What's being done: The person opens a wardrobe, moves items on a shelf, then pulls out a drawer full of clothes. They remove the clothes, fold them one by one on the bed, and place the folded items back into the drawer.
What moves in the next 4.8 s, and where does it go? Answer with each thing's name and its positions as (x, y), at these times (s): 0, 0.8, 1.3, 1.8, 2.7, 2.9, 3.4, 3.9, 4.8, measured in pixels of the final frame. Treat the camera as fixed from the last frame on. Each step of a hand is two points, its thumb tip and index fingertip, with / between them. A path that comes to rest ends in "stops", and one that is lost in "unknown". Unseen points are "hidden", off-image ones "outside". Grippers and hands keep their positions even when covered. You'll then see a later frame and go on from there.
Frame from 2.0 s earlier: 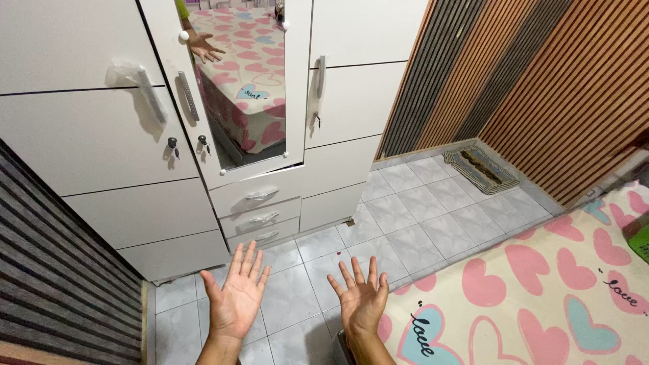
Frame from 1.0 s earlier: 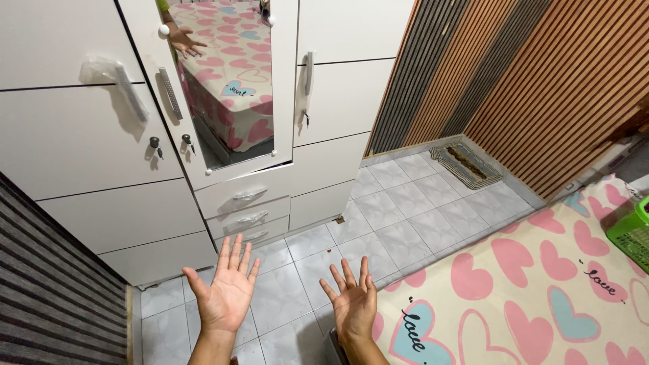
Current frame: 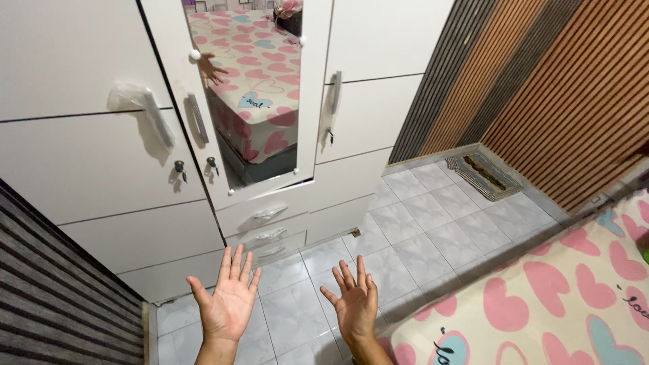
mirrored wardrobe door: (248, 91) (265, 39) (250, 31) (387, 77) (379, 95) stops
clothes iron with wrapped cord: hidden hidden hidden (192, 108) (192, 108) (192, 108) (189, 96) (184, 54) (326, 251)
left hand: (183, 276)/(232, 248) (102, 221)/(148, 205) (117, 179)/(159, 172) (164, 159)/(199, 161) (135, 131)/(170, 134) (132, 126)/(163, 129) (130, 129)/(160, 131) (115, 132)/(153, 135) (265, 199)/(297, 206)
right hand: (369, 276)/(359, 257) (220, 133)/(238, 119) (221, 133)/(233, 130) (373, 175)/(365, 176) (234, 173)/(236, 174) (204, 141)/(215, 142) (197, 119)/(215, 111) (212, 81)/(218, 81) (350, 284)/(346, 284)

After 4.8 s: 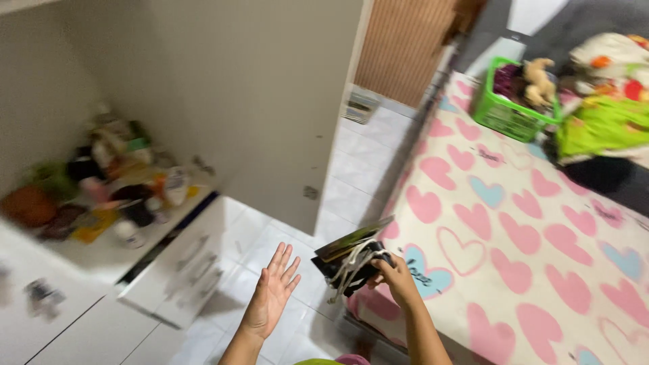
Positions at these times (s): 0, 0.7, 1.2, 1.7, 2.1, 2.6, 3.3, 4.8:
clothes iron with wrapped cord: (352, 260) (481, 249) (481, 246) (496, 235) hidden hidden hidden hidden
white lotion bottle with blue label: (176, 186) (176, 186) (176, 186) (176, 186) (176, 186) (176, 186) (185, 169) (183, 154)
left hand: (263, 269)/(283, 243) (419, 213)/(419, 210) (394, 219)/(395, 214) (246, 257)/(253, 232) (123, 287)/(140, 263) (98, 223)/(104, 216) (109, 199)/(79, 202) (125, 219)/(102, 219)
right hand: (376, 261)/(370, 264) (472, 263)/(471, 262) (457, 275)/(483, 276) (324, 269)/(333, 270) (216, 246)/(213, 243) (203, 212)/(184, 198) (173, 165)/(176, 154) (136, 175)/(138, 176)

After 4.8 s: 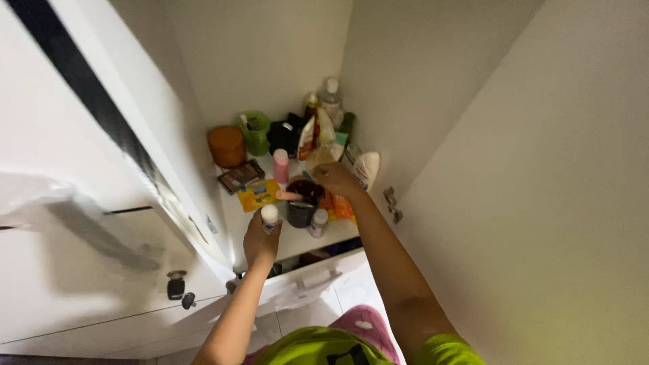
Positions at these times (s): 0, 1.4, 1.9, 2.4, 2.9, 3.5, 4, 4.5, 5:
white roll-on deodorant: (270, 218) (257, 215) (253, 219) (256, 214) stops
jar with orange lid: (227, 145) (227, 145) (230, 142) (232, 143) (289, 198) (283, 240) (285, 237) (289, 233) (288, 230)
black mug holding a pink brush: (301, 203) (301, 203) (301, 203) (301, 203) (301, 203) (301, 203) (305, 198) (263, 150) (231, 137)
left hand: (281, 222)/(264, 206) (265, 221)/(244, 207) (263, 223)/(235, 209) (269, 222)/(228, 211) (296, 274)/(241, 238) (303, 267)/(263, 242) (303, 261)/(265, 235) (303, 255)/(266, 232) (299, 245)/(264, 227)
right hand: (315, 174)/(315, 174) (223, 160)/(227, 151) (213, 149)/(223, 132) (216, 159)/(229, 128) (296, 238)/(287, 171) (334, 186)/(329, 179) (315, 184)/(321, 189) (276, 145)/(282, 161) (238, 131)/(245, 145)

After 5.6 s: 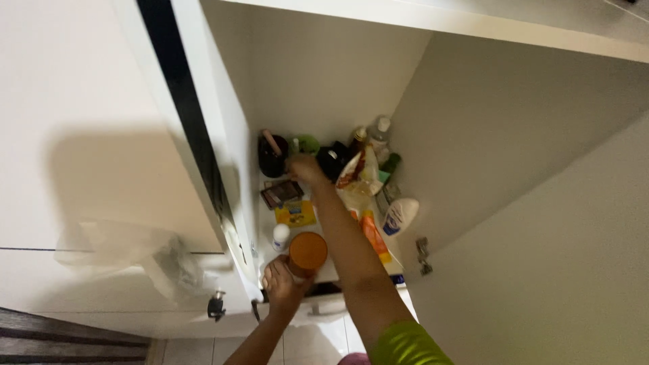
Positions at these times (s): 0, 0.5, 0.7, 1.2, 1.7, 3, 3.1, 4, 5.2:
white roll-on deodorant: (280, 236) (280, 236) (280, 236) (280, 236) (280, 236) (280, 236) (280, 236) (283, 274) (314, 252)
jar with orange lid: (306, 254) (307, 250) (309, 253) (309, 246) (307, 242) (314, 257) (314, 257) (313, 242) (291, 227)
small teal stick: (345, 212) (349, 215) (359, 206) (298, 140) hidden hidden hidden hidden hidden
left hand: (316, 277)/(285, 253) (304, 277)/(283, 254) (306, 278)/(284, 254) (311, 272)/(286, 247) (309, 271)/(285, 244) (317, 281)/(293, 259) (318, 282)/(294, 260) (293, 276)/(277, 264) (318, 257)/(305, 241)
right hand: (290, 160)/(287, 160) (347, 230)/(352, 234) (354, 220)/(356, 222) (309, 136)/(308, 143) (272, 130)/(295, 126) (359, 182)/(377, 162) (328, 225)/(342, 194) (299, 260)/(316, 216) (348, 242)/(352, 229)

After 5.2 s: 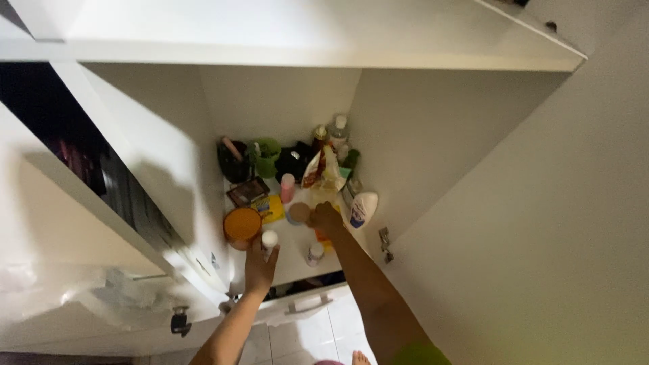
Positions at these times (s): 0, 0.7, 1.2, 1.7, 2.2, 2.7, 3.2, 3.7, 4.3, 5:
white roll-on deodorant: (269, 242) (266, 240) (262, 234) (262, 234) (262, 234) (262, 234) (270, 236) (304, 221) (303, 192) (303, 192)
small round beige-lidded container: (298, 213) (296, 207) (293, 207) (291, 198) (299, 212) (248, 207) (245, 212) stops
grey-capped roll-on bottle: (315, 253) (315, 253) (315, 253) (315, 253) (315, 253) (315, 253) (315, 253) (325, 244) (319, 217) (314, 201)
left hand: (278, 247)/(263, 233) (272, 255)/(256, 235) (265, 258)/(252, 237) (261, 248)/(248, 228) (269, 263)/(259, 244) (263, 253)/(256, 238) (278, 259)/(260, 240) (308, 229)/(299, 215) (304, 212)/(294, 198) (320, 226)/(310, 210)
right hand: (309, 227)/(313, 214) (293, 209)/(296, 189) (292, 221)/(288, 197) (285, 192)/(285, 170) (292, 218)/(293, 201) (237, 210)/(241, 190) (276, 200)/(278, 185) (317, 252)/(322, 240) (313, 220)/(320, 207) (339, 234)/(347, 219)

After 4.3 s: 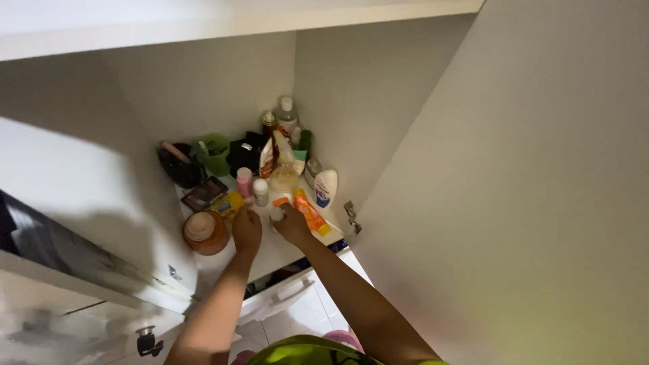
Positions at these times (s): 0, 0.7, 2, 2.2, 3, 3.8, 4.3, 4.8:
grey-capped roll-on bottle: (277, 216) (271, 197) stops
orange tube with yellow cap: (284, 205) (290, 220) (297, 216) stops
left hand: (261, 214)/(248, 202) (281, 224)/(269, 210) (281, 299)/(275, 269) (266, 292)/(241, 265) (242, 250)/(217, 241) (262, 287)/(247, 255) (301, 317)/(296, 283) (265, 245)/(236, 229)
right hand: (271, 220)/(276, 206) (303, 228)/(308, 212) (305, 278)/(319, 261) (283, 312)/(295, 294) (268, 234)/(266, 223) (280, 270)/(276, 266) outside (355, 314)/(345, 304)

